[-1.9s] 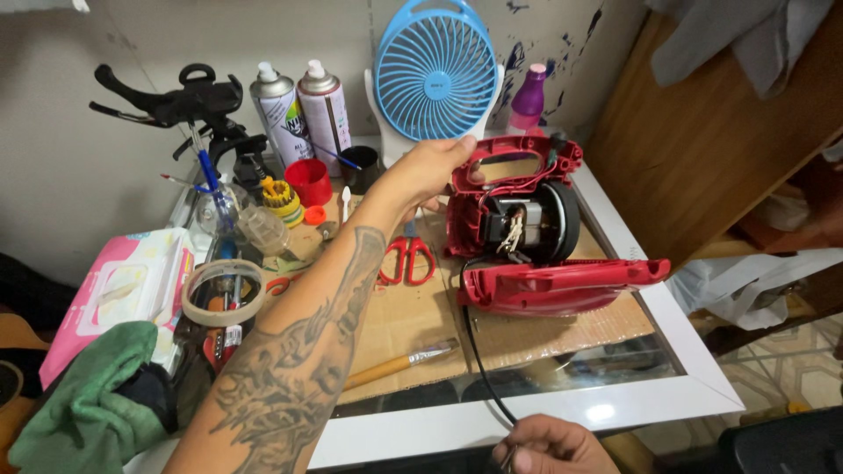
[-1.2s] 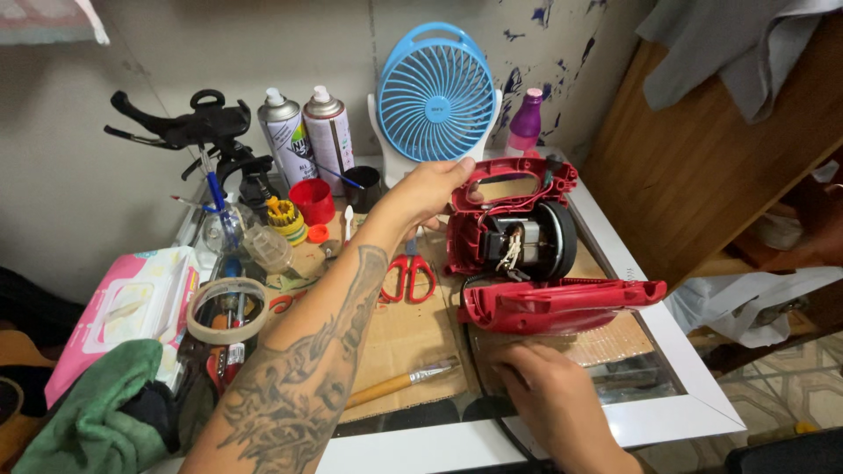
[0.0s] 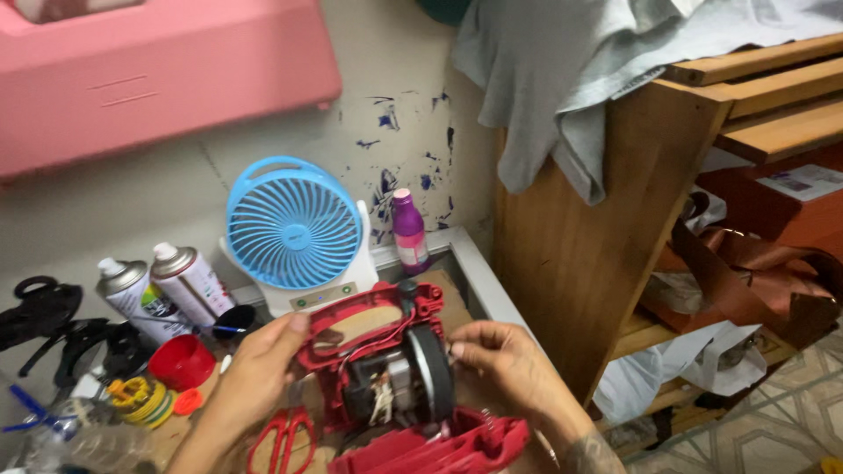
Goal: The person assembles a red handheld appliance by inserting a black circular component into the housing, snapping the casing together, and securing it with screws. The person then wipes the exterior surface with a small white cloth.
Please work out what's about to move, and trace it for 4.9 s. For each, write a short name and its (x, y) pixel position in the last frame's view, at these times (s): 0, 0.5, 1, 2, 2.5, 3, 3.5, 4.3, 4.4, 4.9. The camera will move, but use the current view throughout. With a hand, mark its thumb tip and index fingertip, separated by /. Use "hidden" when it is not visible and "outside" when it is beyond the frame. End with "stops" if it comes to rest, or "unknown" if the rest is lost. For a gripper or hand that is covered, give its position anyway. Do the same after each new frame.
red appliance housing with motor: (378, 366) (377, 364) (371, 364) (368, 366) (367, 366) (370, 366) (371, 392) (359, 386) (365, 381) (371, 373)
black circular grille: hidden hidden hidden hidden (467, 366) (493, 301) (442, 313) (318, 306) (280, 306) (287, 399)
left hand: (300, 321)/(326, 332) (296, 317)/(324, 327) (292, 318)/(315, 326) (293, 316)/(322, 323) (293, 317)/(322, 324) (295, 318)/(321, 323) (323, 328)/(337, 321) (286, 312)/(306, 308) (256, 322)/(280, 321) (274, 427)/(278, 420)
right hand: (457, 355)/(449, 350) (454, 374)/(440, 369) (451, 379)/(448, 383) (453, 386)/(448, 379) (489, 369)/(492, 372) (533, 302)/(520, 298) (475, 309)/(464, 300) (354, 322)/(355, 297) (363, 320)/(359, 298) (367, 320)/(361, 292)

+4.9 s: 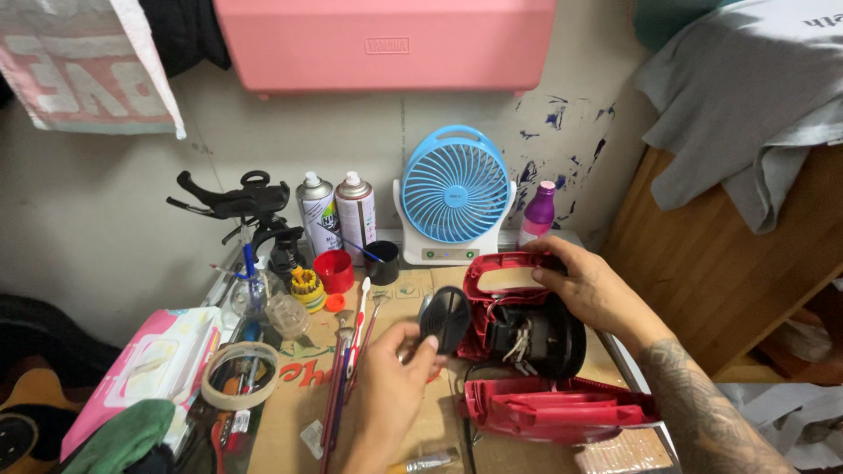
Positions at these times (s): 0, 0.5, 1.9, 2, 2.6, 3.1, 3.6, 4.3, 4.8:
black circular grille: (444, 320) (458, 339) (478, 351) (479, 352) (453, 342) (466, 336) (475, 331) stops
left hand: (431, 339)/(431, 336) (452, 345)/(446, 336) (488, 351)/(475, 351) (489, 351)/(475, 352) (445, 332)/(437, 317) (464, 331)/(454, 314) (474, 340)/(460, 323) (488, 349)/(474, 335) (478, 354)/(463, 328)

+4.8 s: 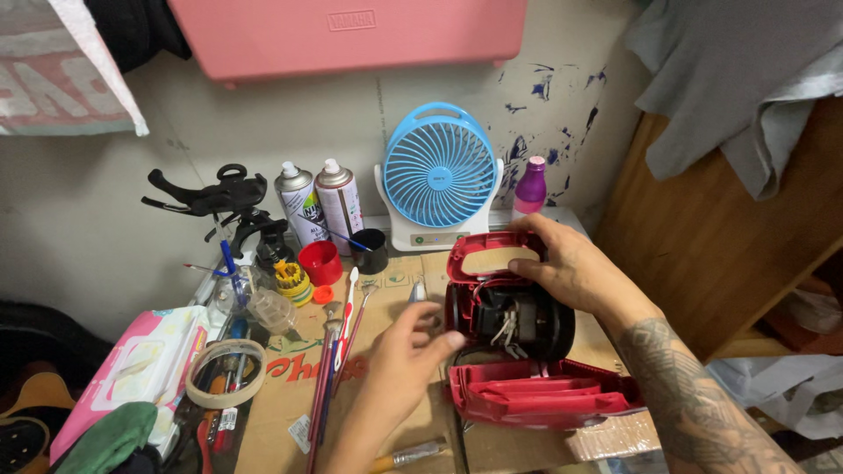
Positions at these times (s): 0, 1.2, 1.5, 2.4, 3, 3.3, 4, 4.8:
red appliance housing with motor: (508, 300) (490, 276) (496, 267) (507, 259) (507, 254) (504, 253) (504, 301) (570, 320)
red casing cover half: (543, 395) (517, 344) (516, 341) (510, 312) (509, 298) (506, 292) (496, 349) (559, 393)
black circular grille: (452, 312) (435, 321) (436, 311) hidden hidden hidden hidden hidden
left hand: (456, 338)/(443, 311) (472, 352)/(446, 316) (467, 329)/(444, 312) (480, 324)/(449, 300) (473, 288)/(456, 257) (466, 276)/(455, 262) (445, 344)/(443, 288) (514, 324)/(542, 293)
right hand: (511, 265)/(512, 228) (506, 238)/(501, 241) (519, 211)/(504, 233) (496, 253)/(497, 222) (500, 230)/(507, 209) (604, 245)/(573, 227) (587, 354)/(565, 290) (602, 382)/(572, 306)

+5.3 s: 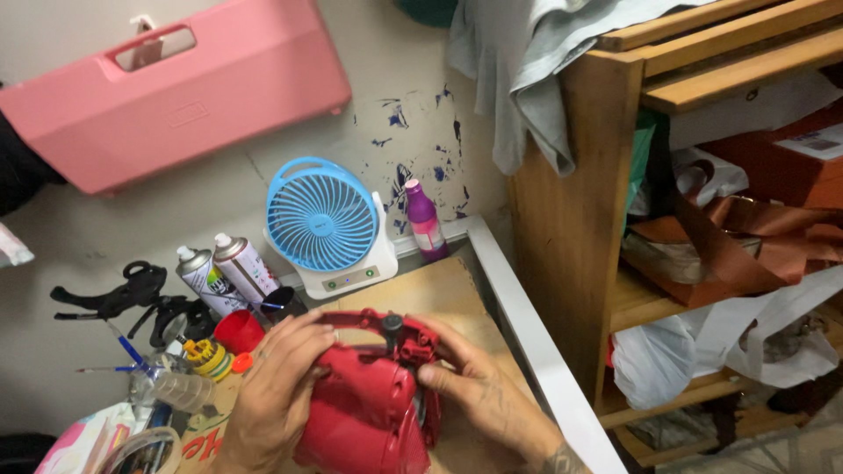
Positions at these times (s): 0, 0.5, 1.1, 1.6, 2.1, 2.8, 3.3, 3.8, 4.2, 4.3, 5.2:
red appliance housing with motor: (408, 353) (399, 362) (411, 316) (402, 326) (410, 323) (421, 321) (423, 320) (416, 316) (379, 321) (376, 320) (370, 326)
red casing cover half: (362, 411) (354, 415) (371, 355) (363, 362) (370, 359) (381, 353) (386, 352) (386, 348) (367, 356) stops
left hand: (318, 367)/(327, 336) (308, 373)/(316, 347) (347, 299)/(355, 270) (342, 315)/(350, 283) (344, 310)/(356, 278) (357, 304)/(370, 274) (361, 303)/(377, 270) (376, 288)/(384, 256) (364, 308)/(365, 268) (361, 307)/(358, 283) (331, 310)/(337, 287)
right hand: (419, 371)/(409, 323) (416, 389)/(403, 338) (419, 347)/(433, 301) (404, 358)/(417, 308) (412, 358)/(425, 310) (421, 357)/(434, 308) (421, 356)/(434, 306) (383, 345)/(434, 298) (393, 352)/(417, 293) (391, 348)/(412, 289) (397, 337)/(414, 292)

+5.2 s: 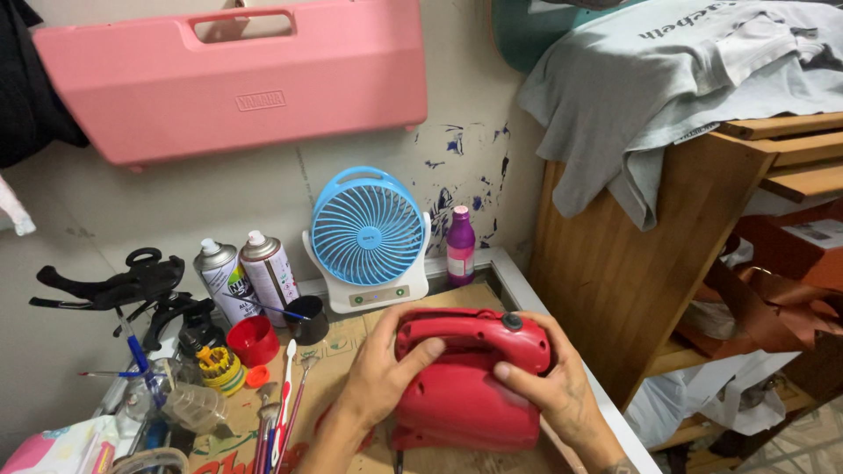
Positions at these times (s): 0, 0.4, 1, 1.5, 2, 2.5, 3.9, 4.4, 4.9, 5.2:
red appliance housing with motor: (470, 355) (474, 372) (473, 373) (473, 369) (474, 370) (474, 373) stops
left hand: (442, 336)/(433, 309) (513, 329)/(510, 313) (510, 323)/(510, 310) (502, 322)/(504, 298) (510, 329)/(513, 315) (512, 320)/(513, 312) (510, 326)/(510, 321) (516, 321)/(516, 317) (515, 330)/(523, 322) (510, 335)/(514, 333)
right hand: (498, 369)/(505, 322) (498, 371)/(508, 318) (499, 369)/(508, 319) (498, 369)/(508, 318) (498, 372)/(508, 318) (498, 376)/(509, 314) (495, 381)/(508, 321) stops

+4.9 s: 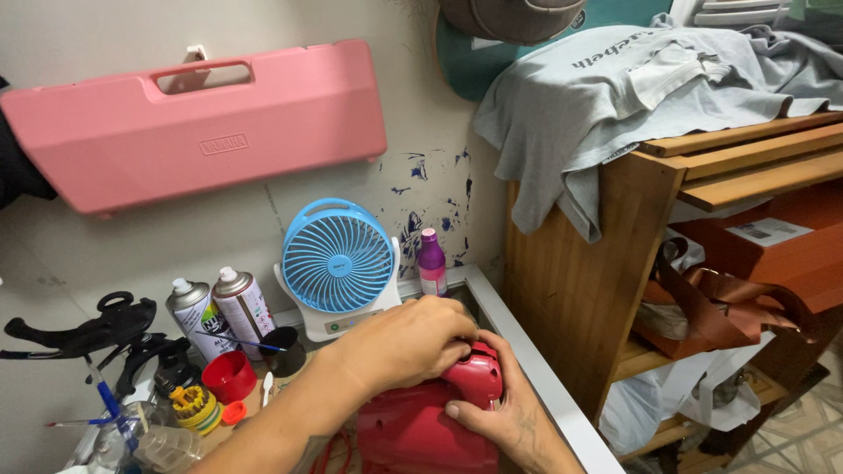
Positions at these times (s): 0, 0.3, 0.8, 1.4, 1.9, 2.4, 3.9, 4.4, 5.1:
red appliance housing with motor: (429, 400) (433, 399) (433, 399) (438, 396) (435, 393) (428, 393) (429, 354) (422, 399) (409, 414)
red casing cover half: (424, 428) (428, 428) (428, 428) (431, 425) (428, 422) (422, 420) (437, 385) (421, 371) (405, 370)
left hand: (461, 350)/(471, 341) (457, 356)/(463, 353) (459, 348)/(459, 343) (461, 355)/(484, 341) (457, 351)/(462, 335) (442, 381)/(450, 341) (386, 362)/(386, 366) (374, 351)/(393, 368) (355, 334)/(392, 363)
right hand: (450, 409)/(468, 334) (453, 404)/(469, 331) (453, 407)/(467, 334) (456, 404)/(468, 340) (455, 402)/(466, 344) (449, 400)/(462, 342) (442, 322)/(438, 335) (451, 314)/(476, 313) (432, 428)/(389, 341)

